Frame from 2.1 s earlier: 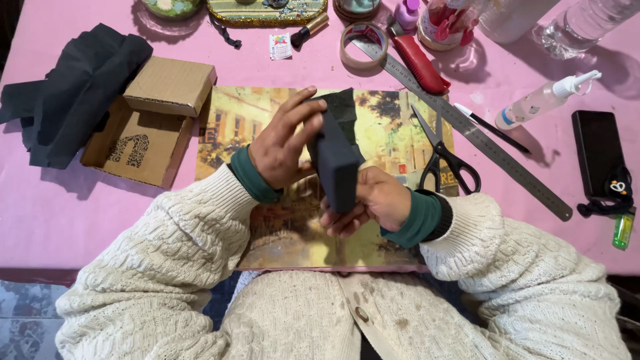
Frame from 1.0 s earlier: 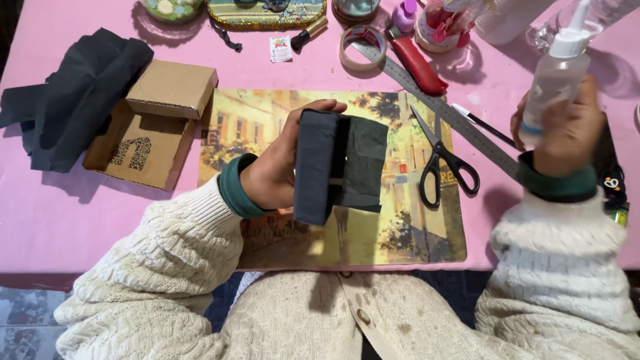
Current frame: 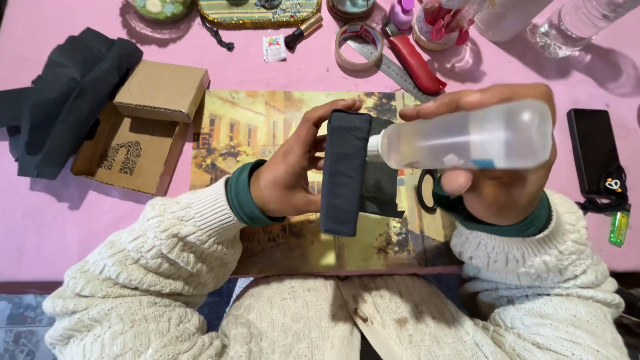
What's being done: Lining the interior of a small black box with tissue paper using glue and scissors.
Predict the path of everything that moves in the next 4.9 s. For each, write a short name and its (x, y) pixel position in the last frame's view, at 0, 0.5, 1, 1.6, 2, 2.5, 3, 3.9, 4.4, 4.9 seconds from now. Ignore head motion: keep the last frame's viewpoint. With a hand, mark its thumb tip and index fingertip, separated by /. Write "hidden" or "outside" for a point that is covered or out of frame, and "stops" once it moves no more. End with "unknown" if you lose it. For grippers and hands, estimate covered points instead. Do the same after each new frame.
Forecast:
small box covered in black paper: (346, 172) (342, 155) (343, 165) (348, 167) (352, 166) (342, 167) (342, 173) (340, 173) stops
clear glue bottle with white nozzle: (462, 140) (477, 158) (452, 158) (441, 163) (443, 160) (447, 174) (448, 173) (433, 181) (451, 167) (446, 169)
left hand: (346, 207)/(349, 104) (347, 197)/(336, 99) (354, 204)/(340, 103) (356, 208)/(345, 111) (354, 210)/(346, 111) (355, 196)/(341, 101) (358, 195)/(342, 101) (355, 181)/(338, 108) (350, 167)/(335, 151) (351, 166)/(331, 148)
right hand: (449, 188)/(478, 101) (445, 198)/(480, 130) (420, 183)/(454, 127) (404, 189)/(444, 139) (401, 179)/(450, 131) (406, 199)/(449, 143) (409, 197)/(452, 147) (394, 211)/(419, 157) (418, 199)/(446, 140) (414, 196)/(429, 152)

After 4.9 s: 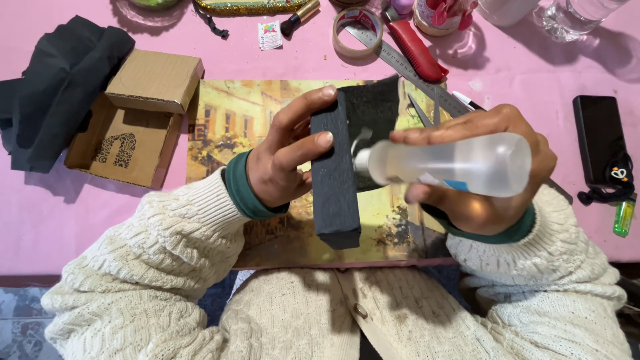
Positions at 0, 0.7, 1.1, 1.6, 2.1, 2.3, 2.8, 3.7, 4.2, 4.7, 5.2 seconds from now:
small box covered in black paper: (335, 168) (340, 168) (335, 165) (335, 165) (322, 158) (325, 157) (331, 162) (319, 146) (330, 167) stops
clear glue bottle with white nozzle: (446, 164) (434, 166) (440, 164) (447, 148) (444, 156) (447, 155) (442, 149) (567, 74) (535, 73) (546, 76) (547, 79)
left hand: (349, 162)/(328, 143) (345, 162)/(336, 143) (343, 155)/(328, 134) (345, 153)/(330, 133) (359, 160)/(319, 87) (353, 169)/(323, 84) (356, 182)/(342, 93) (322, 176)/(343, 90) (349, 189)/(340, 96) (353, 185)/(346, 94) (346, 192)/(344, 98)
right hand: (413, 193)/(429, 147) (399, 199)/(419, 144) (404, 200)/(431, 138) (402, 173)/(443, 119) (411, 189)/(439, 126) (409, 186)/(446, 125) (396, 176)/(450, 118) (536, 111)/(529, 80) (500, 107)/(514, 103) (506, 97)/(515, 88) (502, 78)/(496, 79)

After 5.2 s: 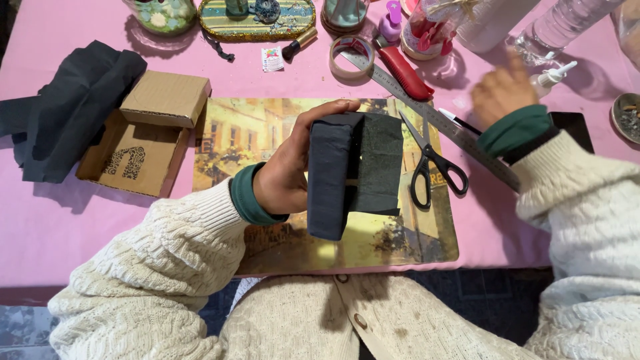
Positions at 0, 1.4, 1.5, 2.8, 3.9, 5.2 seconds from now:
small box covered in black paper: (333, 175) (348, 192) (349, 196) (352, 197) (341, 173) (348, 183)
left hand: (345, 197)/(344, 106) (345, 207)/(354, 131) (348, 208)/(358, 135) (349, 209)/(363, 141) (342, 187)/(344, 113) (341, 201)/(352, 126)
right hand: (494, 88)/(488, 89) (368, 151)/(361, 141) (367, 151)/(363, 142) (369, 145)/(368, 139) (358, 155)/(358, 140) (352, 155)/(357, 146)

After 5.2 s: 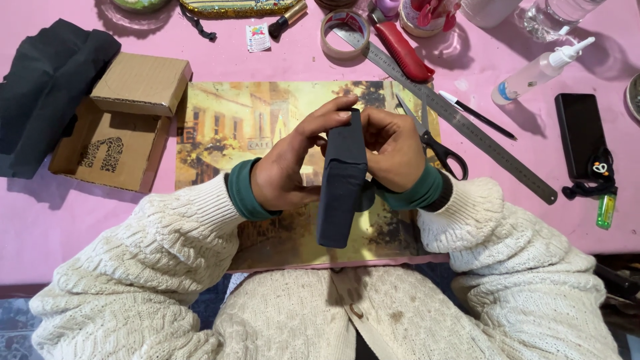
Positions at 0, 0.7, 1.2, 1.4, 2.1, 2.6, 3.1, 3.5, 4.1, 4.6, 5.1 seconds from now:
small box covered in black paper: (342, 178) (335, 180) (342, 191) (344, 191) (327, 167) (335, 171) (347, 177) (339, 171) (294, 140) (302, 148) (301, 152)
left hand: (335, 197)/(344, 120) (341, 200)/(346, 118) (342, 194)/(357, 131) (342, 202)/(357, 131) (332, 181)/(332, 106) (330, 185)/(338, 111) (333, 199)/(349, 123) (333, 188)/(342, 112) (336, 197)/(294, 76) (335, 162)/(307, 85) (311, 136)/(315, 82)
right hand: (345, 150)/(350, 140) (355, 137)/(356, 134) (361, 140)/(368, 135) (355, 137)/(370, 134) (342, 168)/(342, 151) (336, 170)/(326, 141) (337, 161)/(330, 141) (337, 172)/(331, 147) (339, 175)/(348, 174) (541, 132)/(564, 152) unknown

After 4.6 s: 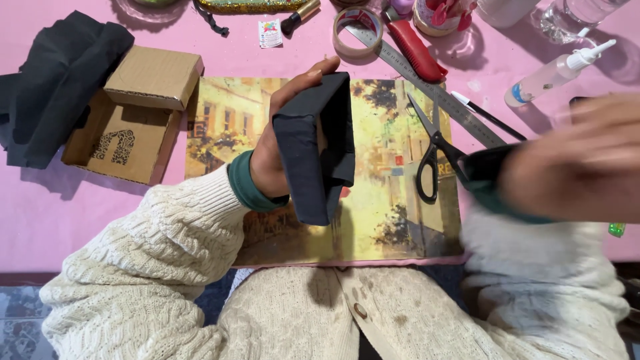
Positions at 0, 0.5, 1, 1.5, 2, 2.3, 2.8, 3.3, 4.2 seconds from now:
small box covered in black paper: (315, 146) (314, 150) (334, 147) (331, 146) (334, 144) (329, 137) (315, 122) (320, 135) (311, 123)
left hand: (347, 161)/(323, 83) (325, 134)/(330, 81) (356, 184)/(360, 93) (341, 158)/(367, 107) (356, 184)/(367, 102) (333, 153)/(368, 102) (336, 146)/(329, 70) (312, 113)/(332, 78) (337, 182)/(325, 66)

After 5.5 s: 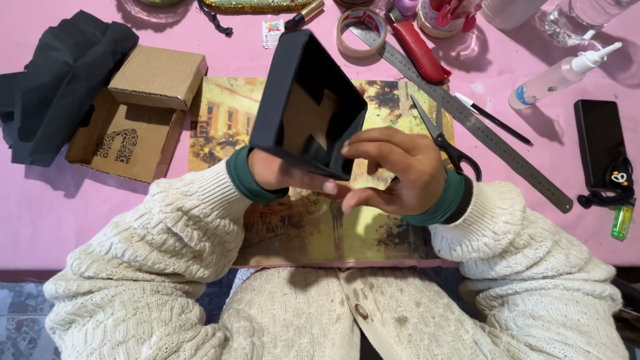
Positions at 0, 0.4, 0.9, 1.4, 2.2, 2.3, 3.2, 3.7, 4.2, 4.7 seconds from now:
small box covered in black paper: (308, 108) (329, 114) (341, 119) (346, 128) (348, 146) (345, 147) (350, 131) (331, 116) (330, 122) (332, 116)
left hand: (330, 187)/(326, 132) (316, 179)/(358, 125) (288, 123)/(355, 124) (307, 100)/(337, 161) (339, 134)/(366, 121) (334, 133)/(361, 112) (362, 185)/(330, 84) (297, 103)/(347, 101) (303, 112)/(352, 139) (284, 93)/(346, 98)
right hand: (337, 202)/(342, 156) (318, 205)/(332, 155) (303, 232)/(320, 170) (323, 189)/(327, 164) (338, 194)/(346, 180) (343, 181)/(349, 175) (333, 156)/(343, 145) (382, 120)/(371, 154) (320, 174)/(341, 161) (351, 183)/(365, 145)

